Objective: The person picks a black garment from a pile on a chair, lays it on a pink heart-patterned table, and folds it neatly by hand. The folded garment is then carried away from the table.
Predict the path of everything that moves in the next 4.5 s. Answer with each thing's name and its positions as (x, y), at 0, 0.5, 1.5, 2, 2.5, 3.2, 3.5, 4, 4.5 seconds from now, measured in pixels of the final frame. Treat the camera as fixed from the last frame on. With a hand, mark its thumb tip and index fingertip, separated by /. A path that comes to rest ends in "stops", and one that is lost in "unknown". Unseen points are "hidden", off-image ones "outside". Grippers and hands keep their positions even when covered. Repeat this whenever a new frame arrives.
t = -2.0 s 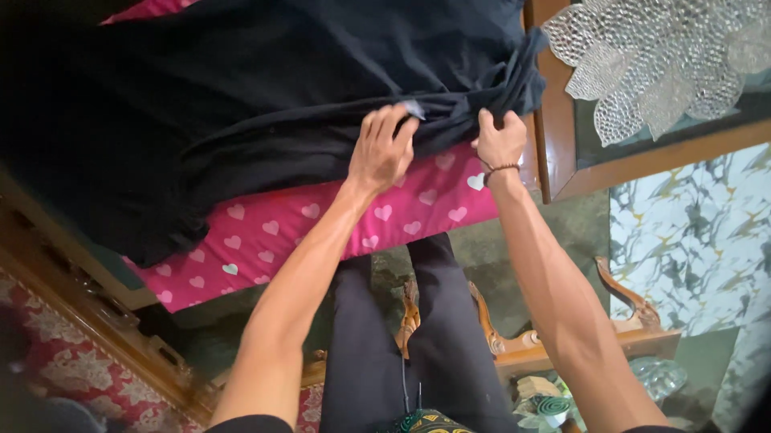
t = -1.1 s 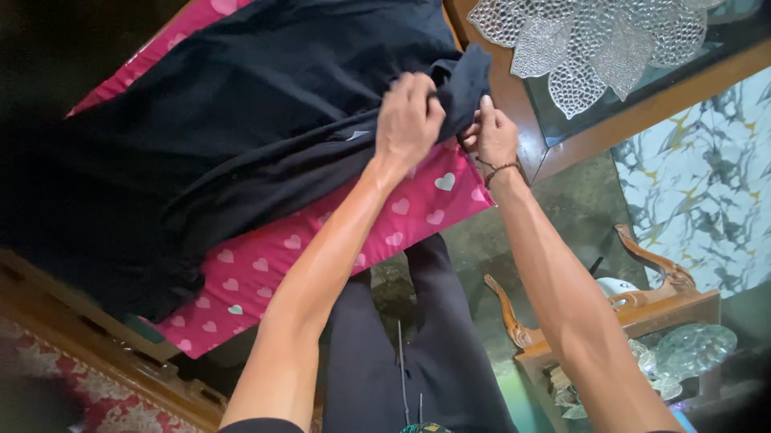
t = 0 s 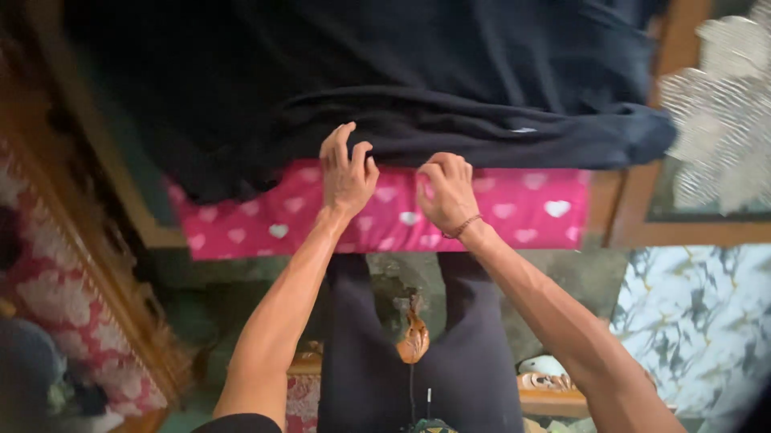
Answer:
black garment: (367, 78) (328, 92) (303, 83) (309, 88) (287, 98) (262, 88) (241, 91) (289, 96) (274, 87)
left hand: (369, 158)/(366, 146) (235, 197)/(219, 174) (197, 137)/(166, 137) (155, 159)/(154, 153) (164, 164)/(157, 151) (164, 119)/(151, 110) (132, 137)/(111, 139) (176, 161)/(174, 165) (118, 140)/(112, 139)
right hand: (420, 182)/(420, 171) (268, 173)/(291, 157) (246, 150)/(232, 120) (247, 173)/(237, 167) (221, 170)/(208, 158) (219, 83)/(215, 65) (203, 138)/(193, 116) (226, 175)/(213, 166) (226, 119)/(221, 112)

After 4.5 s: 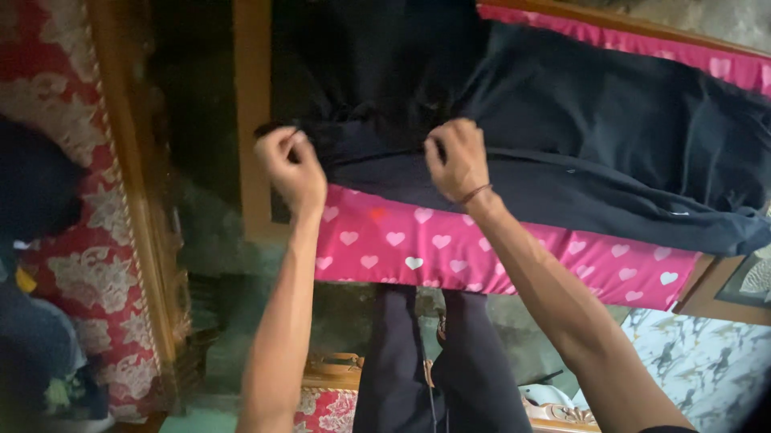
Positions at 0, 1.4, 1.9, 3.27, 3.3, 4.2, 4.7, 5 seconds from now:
black garment: (512, 132) (552, 133) (560, 152) (594, 136) (595, 135) (577, 157) (560, 167) (559, 172)
left hand: (300, 135)/(293, 132) (559, 154)/(576, 105) (551, 150)/(562, 106) (685, 126)/(705, 85) (687, 123)/(708, 82) (567, 137)/(580, 125) (603, 194)/(608, 175) (676, 200)/(694, 178)
right hand: (429, 144)/(431, 137) (586, 130)/(642, 93) (631, 151)/(664, 130) (763, 140)/outside (770, 138)/outside (708, 151)/(724, 136) (693, 170)/(721, 168) (732, 148)/outside

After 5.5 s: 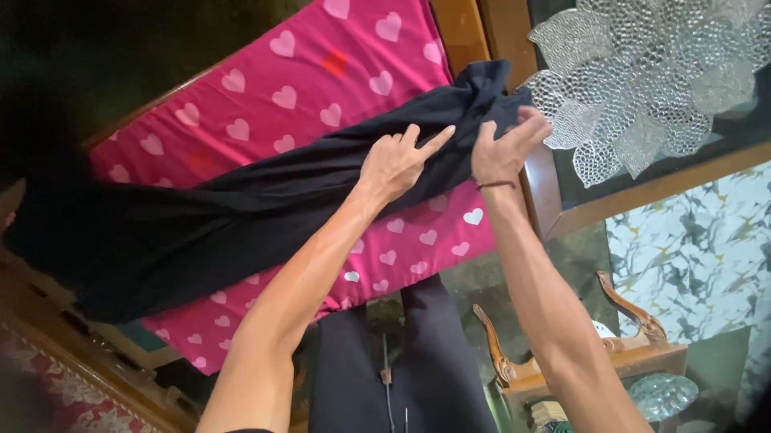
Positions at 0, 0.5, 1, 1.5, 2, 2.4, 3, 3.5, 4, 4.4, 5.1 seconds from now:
black garment: (277, 204) (263, 210) (214, 228) (201, 229) (171, 247) (189, 248) (216, 230) (235, 222) (267, 210) (275, 211) (302, 193)
left hand: (415, 154)/(452, 127) (389, 158)/(385, 150) (136, 191)/(121, 179) (67, 192)/(13, 179) (70, 251)/(51, 244) (114, 297)/(101, 288) (94, 251)/(85, 247) (207, 242)/(179, 214) (275, 209)/(248, 182) (340, 194)/(343, 168) (394, 168)/(392, 134)
right hand: (492, 120)/(520, 105) (439, 122)/(476, 90) (209, 217)/(199, 199) (115, 195)/(79, 164) (117, 209)/(107, 201) (142, 288)/(136, 274) (173, 219)/(155, 204) (219, 224)/(214, 183) (309, 160)/(316, 129) (382, 120)/(378, 111) (465, 114)/(502, 86)

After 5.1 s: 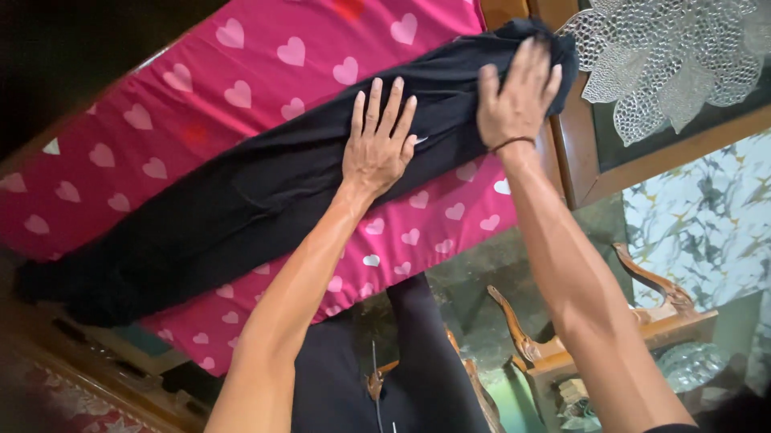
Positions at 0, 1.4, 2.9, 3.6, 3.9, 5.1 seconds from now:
black garment: (313, 174) (325, 172) (192, 241) (186, 252) (265, 217) (352, 154)
left hand: (415, 138)/(413, 98) (477, 122)/(479, 70) (118, 290)/(141, 282) (119, 309)/(112, 296) (215, 282)/(210, 248) (303, 142)/(275, 105)
right hand: (488, 73)/(531, 36) (491, 72)/(545, 29) (125, 289)/(89, 254) (148, 198)/(121, 218) (273, 167)/(214, 184) (324, 226)/(326, 173)

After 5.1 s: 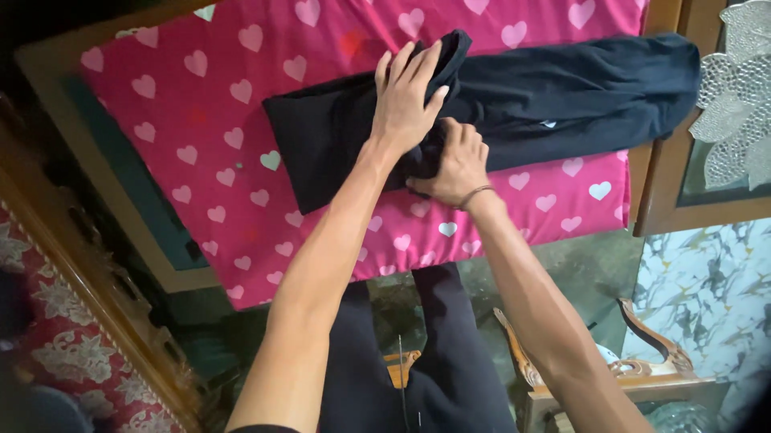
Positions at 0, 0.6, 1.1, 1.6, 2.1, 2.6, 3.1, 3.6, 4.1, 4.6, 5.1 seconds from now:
black garment: (482, 114) (481, 117) (470, 117) (463, 117) (467, 119) (471, 120) (420, 130) (445, 131) (487, 113) (503, 106) (506, 109)
left hand: (441, 89)/(434, 44) (422, 105)/(430, 76) (333, 142)/(298, 106) (324, 138)/(286, 105) (378, 190)/(343, 130) (312, 149)/(276, 135) (261, 162)/(263, 150) (327, 153)/(322, 130) (366, 107)/(356, 100) (421, 113)/(372, 76) (446, 130)/(435, 90)
right hand: (417, 180)/(445, 128) (439, 131)/(456, 93) (409, 132)/(435, 86) (396, 124)/(439, 74) (410, 152)/(428, 99) (401, 149)/(408, 116) (360, 157)/(386, 110) (379, 144)/(387, 102) (470, 135)/(467, 112) (522, 115)/(534, 95) (444, 129)/(452, 91)

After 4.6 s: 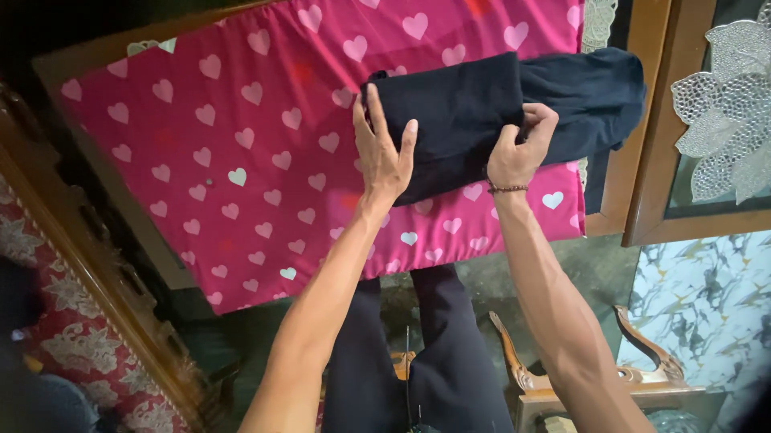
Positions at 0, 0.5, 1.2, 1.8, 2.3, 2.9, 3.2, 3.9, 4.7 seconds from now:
black garment: (494, 120) (497, 123) (489, 128) (490, 127) (396, 134) (315, 150) (320, 143) (314, 145) (322, 145)
left hand: (415, 125)/(368, 89) (440, 141)/(429, 103) (409, 152)/(402, 141) (447, 125)/(449, 110) (289, 164)/(299, 137) (279, 158)/(286, 148) (252, 152)/(281, 140) (309, 149)/(284, 117) (289, 153)/(272, 142)
right hand: (514, 128)/(525, 110) (437, 139)/(445, 104) (461, 132)/(482, 91) (493, 162)/(463, 159) (569, 99)/(522, 67) (358, 116)/(349, 101) (283, 175)/(284, 138) (321, 134)/(331, 89) (330, 153)/(353, 108)

